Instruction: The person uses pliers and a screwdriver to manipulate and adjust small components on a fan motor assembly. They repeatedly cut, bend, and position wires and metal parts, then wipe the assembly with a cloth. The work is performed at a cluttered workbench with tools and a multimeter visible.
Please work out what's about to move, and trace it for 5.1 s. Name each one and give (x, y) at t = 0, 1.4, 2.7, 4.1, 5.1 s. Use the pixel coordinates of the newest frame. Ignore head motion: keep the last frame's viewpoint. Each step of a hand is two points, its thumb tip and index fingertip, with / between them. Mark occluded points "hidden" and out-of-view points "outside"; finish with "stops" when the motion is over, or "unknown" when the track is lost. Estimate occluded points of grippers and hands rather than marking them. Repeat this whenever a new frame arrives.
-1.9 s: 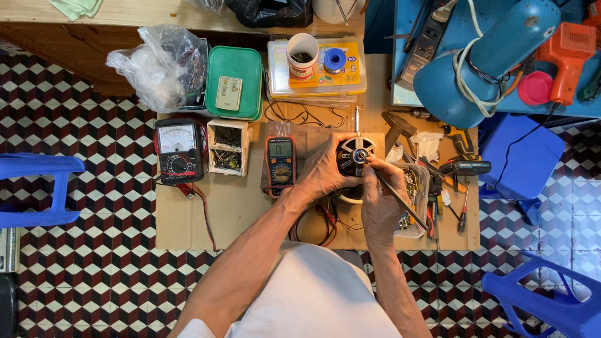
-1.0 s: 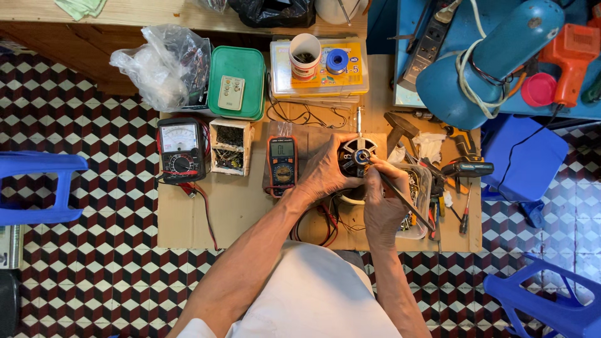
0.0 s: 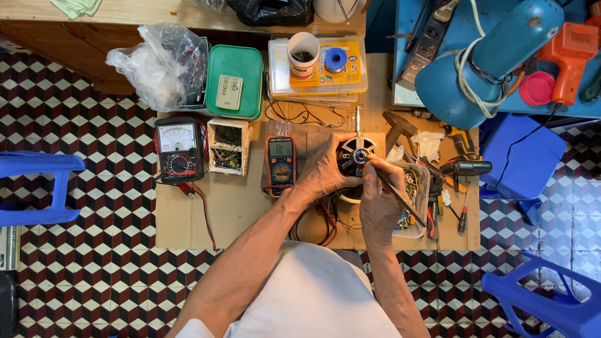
flat metal file: (399, 197) (416, 175) (366, 189) (301, 186) (316, 167)
left hand: (365, 181)/(351, 136) (365, 182)/(351, 137) (341, 198)/(346, 185) (343, 187)/(330, 182) (350, 176)/(339, 165)
right hand: (368, 167)/(372, 164) (374, 162)/(381, 162) (345, 188)/(357, 187) (416, 204)/(413, 202) (427, 235)/(423, 231)

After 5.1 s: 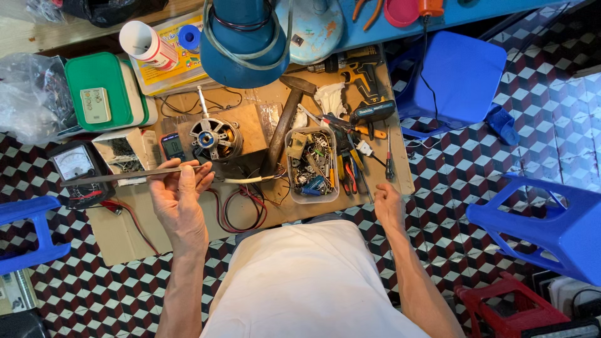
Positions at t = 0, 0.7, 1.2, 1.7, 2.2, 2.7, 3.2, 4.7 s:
flat metal file: (131, 175) (116, 197) (121, 180) (134, 163) (143, 167) (146, 167) (152, 163) (162, 164)
blue-handled pliers: (349, 150) (349, 150) (354, 156) (348, 151) (354, 166) (286, 178) (246, 240) (261, 223)
left hand: (186, 170)/(176, 161) (169, 189)/(151, 180) (166, 176)/(160, 164) (174, 162)/(170, 151) (171, 165)/(171, 149) (178, 162)/(176, 157) (183, 160)/(180, 158) (186, 163)/(178, 158)
right hand: (378, 191)/(376, 186) (356, 176)/(360, 177) (369, 179)/(380, 178) (363, 165)/(368, 160) (362, 175)/(371, 175) (324, 196)/(314, 154) (282, 226)/(259, 203) (280, 219)/(271, 197)

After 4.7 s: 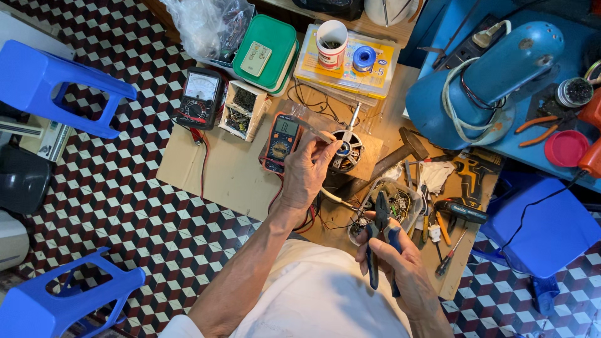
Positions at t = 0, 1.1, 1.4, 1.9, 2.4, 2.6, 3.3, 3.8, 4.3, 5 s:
blue-handled pliers: (382, 238) (354, 137) (352, 134) (360, 120) (400, 154) (403, 151) (404, 150) (400, 153) (399, 155) (362, 118)
right hand: (376, 242)/(370, 218) (374, 172)/(347, 119) (366, 168)/(350, 115) (370, 156)/(364, 100) (389, 168)/(410, 121) (393, 173)/(416, 126) (387, 170)/(411, 119) (388, 176)/(411, 129) (386, 177)/(409, 129) (369, 148)/(358, 91)

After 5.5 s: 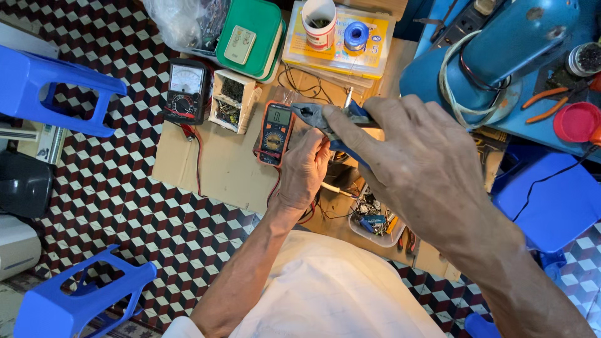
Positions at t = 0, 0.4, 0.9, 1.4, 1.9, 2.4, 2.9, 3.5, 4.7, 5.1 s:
flat metal file: hidden hidden (318, 130) (324, 153) (283, 119) (301, 131) (308, 128) (311, 128) (435, 236) (405, 238)
blue-handled pliers: (340, 125) (340, 123) (404, 159) (400, 227) (390, 234) (388, 211) hidden hidden (390, 203) (390, 203)
left hand: (331, 143)/(325, 139) (329, 143)/(324, 140) (333, 141)/(327, 133) (339, 144)/(331, 134) (318, 113)/(312, 106) (313, 128)/(315, 124) (309, 130)/(310, 126) (304, 133)/(304, 128) (324, 150)/(332, 143) (317, 147)/(328, 142)
right hand: (366, 159)/(333, 107) (355, 160)/(332, 102) (402, 187)/(417, 138) (386, 231)/(414, 203) (377, 231)/(403, 205) (371, 209)/(400, 191) (342, 155)/(342, 131) (340, 150)/(342, 129) (402, 200)/(394, 197) (400, 216)/(392, 225)

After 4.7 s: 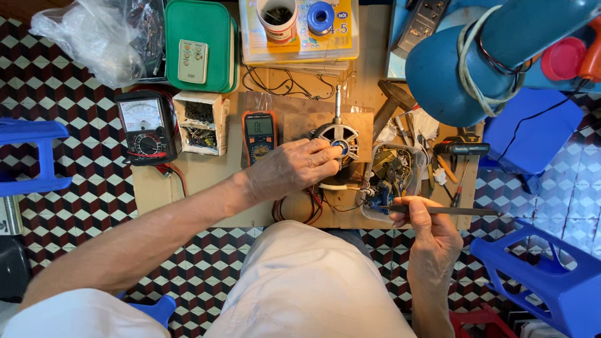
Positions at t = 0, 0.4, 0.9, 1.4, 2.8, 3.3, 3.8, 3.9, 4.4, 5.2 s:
flat metal file: (443, 210) (408, 210) (419, 199) (419, 199) hidden hidden hidden hidden hidden hidden
small metal rod: hidden hidden hidden hidden (442, 250) (372, 230) (298, 179) (299, 180) (307, 207) (339, 202)
left hand: (323, 172)/(331, 165) (315, 171)/(327, 166) (364, 235)/(361, 230) (395, 235)/(394, 221) (427, 261)/(426, 251) (354, 242)/(349, 230) (307, 184)/(317, 187) (307, 183)/(316, 185) (320, 201)/(328, 201) (342, 202)/(348, 205)
right hand: (419, 204)/(407, 199) (406, 201)/(400, 211) (382, 200)/(398, 188) (422, 211)/(425, 205) (465, 252)/(460, 237) (369, 253)/(378, 232) (387, 232)/(384, 218) (378, 225)/(372, 214) (351, 208)/(342, 200) (376, 215)/(364, 211)

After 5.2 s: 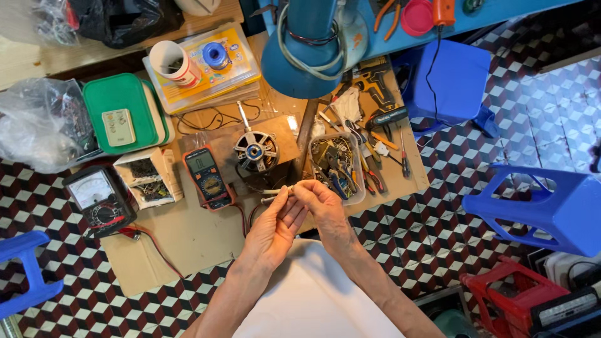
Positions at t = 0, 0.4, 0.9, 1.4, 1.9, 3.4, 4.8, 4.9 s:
small metal rod: (275, 192) (310, 193) (347, 199) (338, 179) hidden (341, 163) stops
left hand: (281, 192)/(289, 193) (302, 193)/(316, 196) (342, 208)/(347, 193) (337, 188)/(339, 176) (349, 178)/(344, 189) (339, 171)/(336, 166) (340, 170)/(342, 167) (340, 171)/(342, 168)
right hand: (304, 188)/(296, 190) (324, 192)/(319, 190) (356, 195)/(354, 193) (378, 183)/(383, 179) (375, 159)/(379, 153) (352, 156)/(343, 159) (346, 161)/(340, 156) (345, 162)/(339, 156)

